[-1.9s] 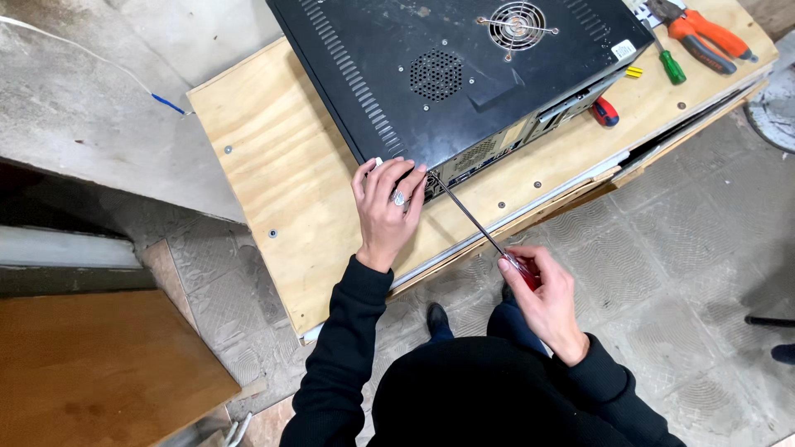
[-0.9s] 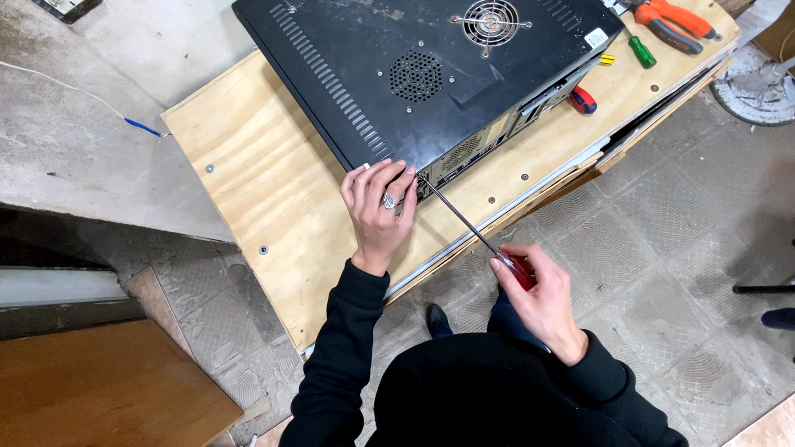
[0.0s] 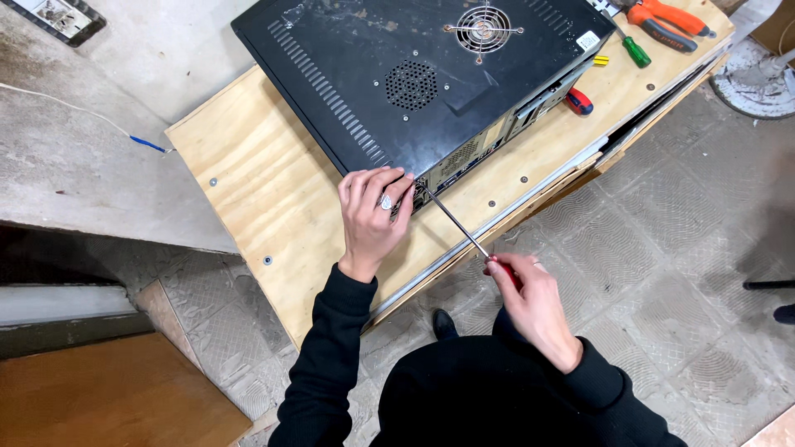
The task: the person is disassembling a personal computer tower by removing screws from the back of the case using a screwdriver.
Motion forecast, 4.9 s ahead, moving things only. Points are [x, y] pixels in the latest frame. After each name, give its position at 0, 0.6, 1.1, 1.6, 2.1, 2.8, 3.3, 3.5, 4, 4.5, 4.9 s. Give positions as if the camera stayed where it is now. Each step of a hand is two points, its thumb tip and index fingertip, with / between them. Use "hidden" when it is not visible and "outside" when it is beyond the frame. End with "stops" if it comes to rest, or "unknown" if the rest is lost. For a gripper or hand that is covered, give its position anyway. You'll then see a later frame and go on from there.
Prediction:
long screwdriver with red handle: [477, 246] [478, 243] [476, 246] [476, 241] [488, 234] [500, 230] [518, 203] [527, 198] [537, 187] [539, 185] [528, 185]
right hand: [490, 267]/[489, 258] [494, 264]/[502, 253] [483, 270]/[492, 256] [492, 265]/[496, 251] [505, 263]/[508, 250] [518, 255]/[517, 239] [547, 219]/[538, 207] [559, 210]/[549, 199] [570, 198]/[559, 187] [570, 196]/[558, 184] [561, 196]/[547, 186]

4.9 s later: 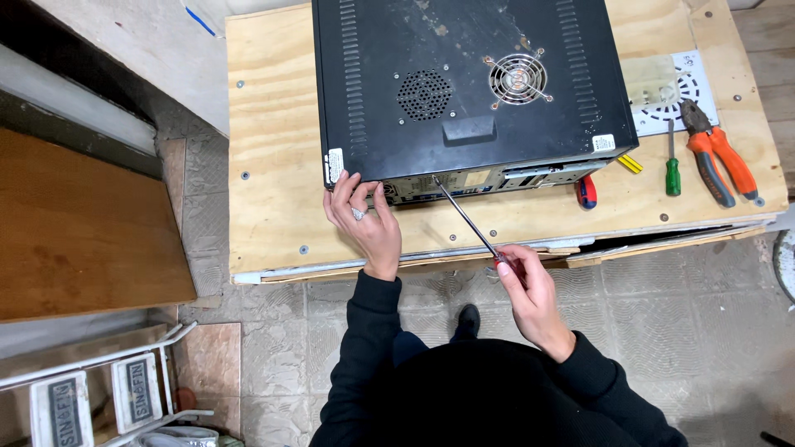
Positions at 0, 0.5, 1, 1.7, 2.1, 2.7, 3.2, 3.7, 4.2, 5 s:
long screwdriver with red handle: [483, 240] [423, 250] [414, 256] [414, 256] [412, 257] [396, 264] [408, 256] [422, 252] [452, 250] [446, 175]
left hand: [378, 184]/[376, 188] [363, 199]/[365, 187] [353, 207]/[371, 184] [360, 207]/[374, 186] [359, 207]/[372, 186] [359, 206]/[370, 186] [360, 207]/[371, 186] [370, 200]/[378, 186] [383, 189]/[379, 188] [351, 201]/[346, 186]
right hand: [503, 266]/[499, 250] [427, 279]/[432, 264] [413, 287]/[421, 275] [413, 290]/[420, 277] [411, 291]/[419, 278] [400, 298]/[393, 283] [409, 291]/[418, 275] [436, 284]/[430, 284] [441, 277]/[456, 276] [388, 186]/[403, 206]

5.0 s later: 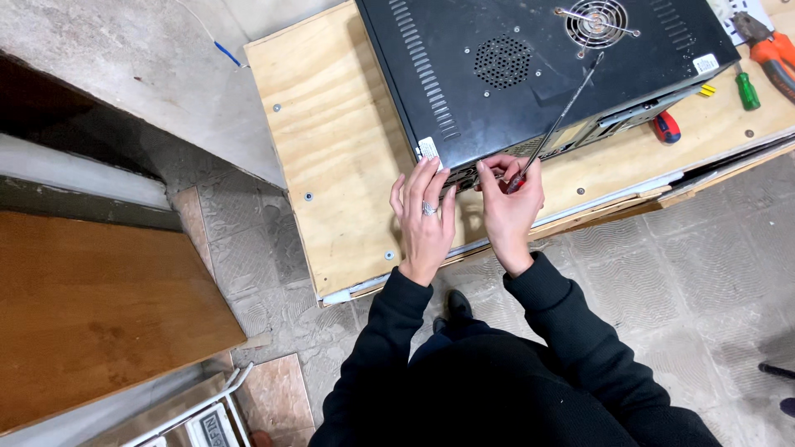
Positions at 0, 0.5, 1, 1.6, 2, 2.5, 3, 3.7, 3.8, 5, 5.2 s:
long screwdriver with red handle: [548, 134] [523, 146] [549, 150] [545, 149] [539, 149] [538, 142] [540, 136] [537, 139] [539, 136] [548, 143] [536, 142]
left hand: [452, 186]/[447, 171] [450, 187]/[449, 169] [442, 189]/[450, 169] [436, 188]/[449, 168] [433, 190]/[449, 168] [425, 184]/[452, 170] [435, 186]/[457, 168] [447, 187]/[455, 167] [452, 185]/[456, 167] [455, 191]/[454, 167] [449, 186]/[454, 168]
right hand: [481, 163]/[504, 178] [474, 168]/[488, 183] [479, 163]/[497, 185] [484, 161]/[500, 183] [482, 163]/[497, 181] [484, 161]/[493, 177] [488, 166]/[498, 181] [486, 166]/[497, 183] [484, 165]/[496, 181] [486, 166]/[502, 187] [484, 164]/[496, 182]

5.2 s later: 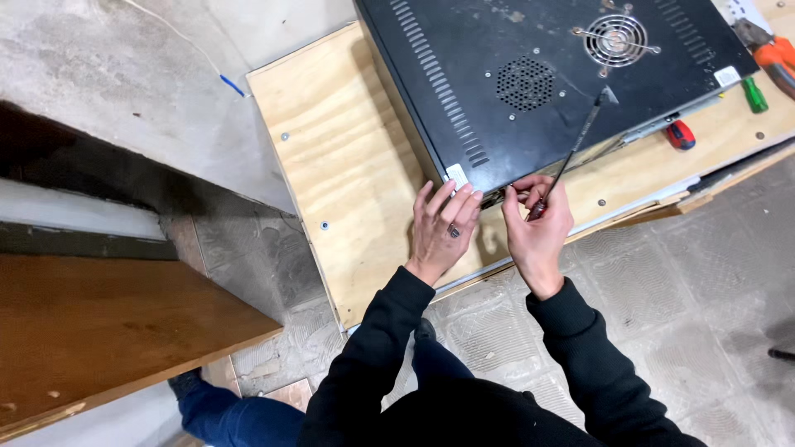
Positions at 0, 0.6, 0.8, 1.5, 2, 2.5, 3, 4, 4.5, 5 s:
long screwdriver with red handle: [566, 161] [562, 160] [560, 159] [564, 167] [578, 209] [582, 196] [612, 251] [568, 254] stops
left hand: [474, 208]/[481, 191] [478, 209]/[484, 190] [481, 209]/[483, 191] [475, 205]/[484, 193] [497, 201]/[488, 188] [509, 190]/[513, 183] [512, 187]/[516, 181] [504, 185]/[509, 176] stops
right hand: [512, 185]/[527, 203] [514, 187]/[524, 198] [514, 186]/[524, 200] [515, 189]/[530, 211] [544, 249]/[556, 253] [577, 243]/[574, 213] [633, 279]/[619, 254] [586, 287]/[581, 267] stops

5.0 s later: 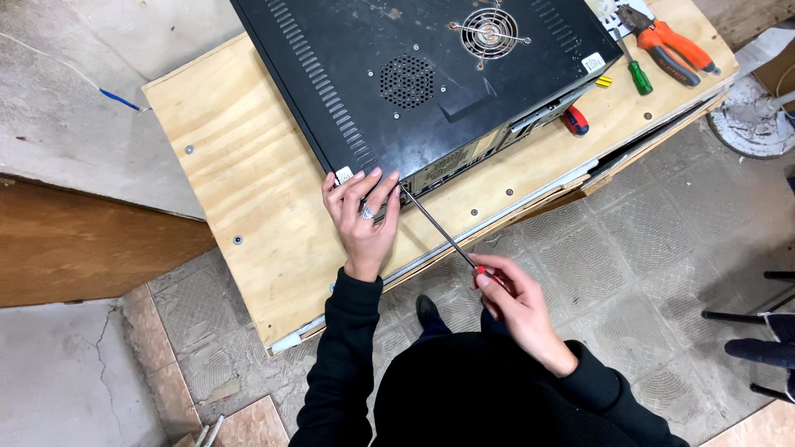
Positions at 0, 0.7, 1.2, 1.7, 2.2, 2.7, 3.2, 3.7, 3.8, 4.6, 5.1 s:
long screwdriver with red handle: [461, 252] [457, 255] [459, 255] [458, 256] [457, 257] [457, 257] [457, 256] [462, 248] [464, 248] [490, 230] [501, 210]
left hand: [397, 185]/[397, 177] [397, 186]/[397, 177] [397, 186]/[397, 177] [398, 185]/[399, 176] [397, 182]/[398, 177] [397, 182]/[398, 177] [397, 183]/[398, 178] [399, 182]/[400, 176] [398, 184]/[398, 180] [400, 186]/[398, 189] [395, 194]/[392, 192]
right hand: [483, 278]/[471, 257] [482, 283]/[469, 262] [483, 284]/[471, 263] [481, 284]/[468, 261] [481, 286]/[466, 264] [481, 287]/[467, 266] [477, 286]/[466, 265] [475, 279]/[484, 260] [479, 276]/[488, 264] [519, 256]/[520, 246] [519, 235]/[525, 216]

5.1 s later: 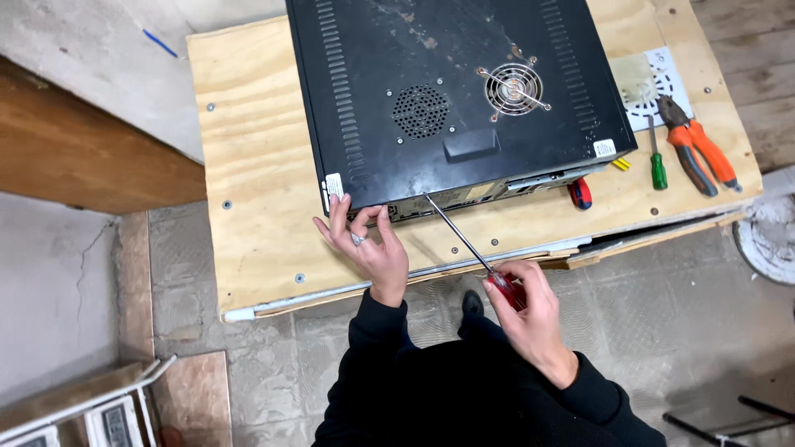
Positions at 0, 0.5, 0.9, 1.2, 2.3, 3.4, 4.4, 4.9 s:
long screwdriver with red handle: [478, 257] [503, 250] [507, 244] [497, 251] [426, 282] [418, 286] [418, 303] [428, 306]
left hand: [380, 211]/[379, 207] [374, 218]/[372, 211] [383, 203]/[389, 193] [381, 204]/[387, 193] [375, 204]/[383, 189] [379, 203]/[388, 194] [376, 197]/[388, 200] [360, 191]/[374, 188]
right hand: [488, 287]/[499, 271] [528, 280]/[530, 260] [532, 274]/[532, 254] [522, 280]/[513, 260] [431, 317]/[440, 299] [430, 312]/[426, 296] [424, 338]/[423, 325] [431, 341]/[437, 325]

